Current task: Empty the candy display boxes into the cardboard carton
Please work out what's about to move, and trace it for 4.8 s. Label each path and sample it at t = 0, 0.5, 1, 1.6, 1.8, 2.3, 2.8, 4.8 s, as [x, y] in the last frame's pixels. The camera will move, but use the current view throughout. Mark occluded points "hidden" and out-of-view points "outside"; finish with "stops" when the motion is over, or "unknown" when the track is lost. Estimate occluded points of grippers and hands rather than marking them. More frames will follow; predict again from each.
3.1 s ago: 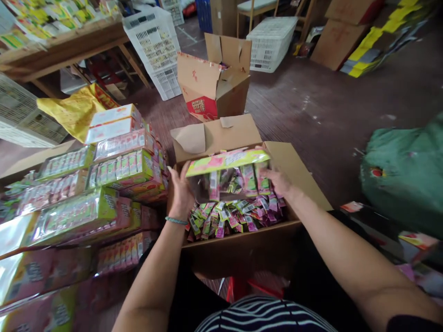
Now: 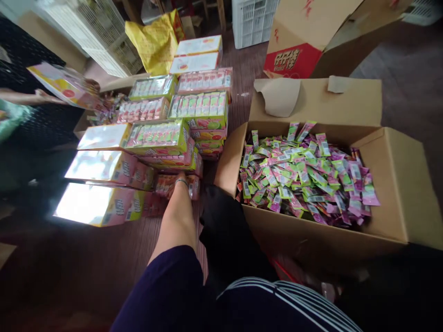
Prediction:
pink and yellow grapefruit candy box: hidden [177, 188] [173, 167] [306, 175] [301, 162] [286, 153] [293, 165] hidden
clear plastic tray: hidden hidden hidden hidden hidden hidden [277, 159] [322, 65]
bunch of pink and orange candy packets: hidden hidden hidden hidden hidden hidden [292, 160] [328, 154]

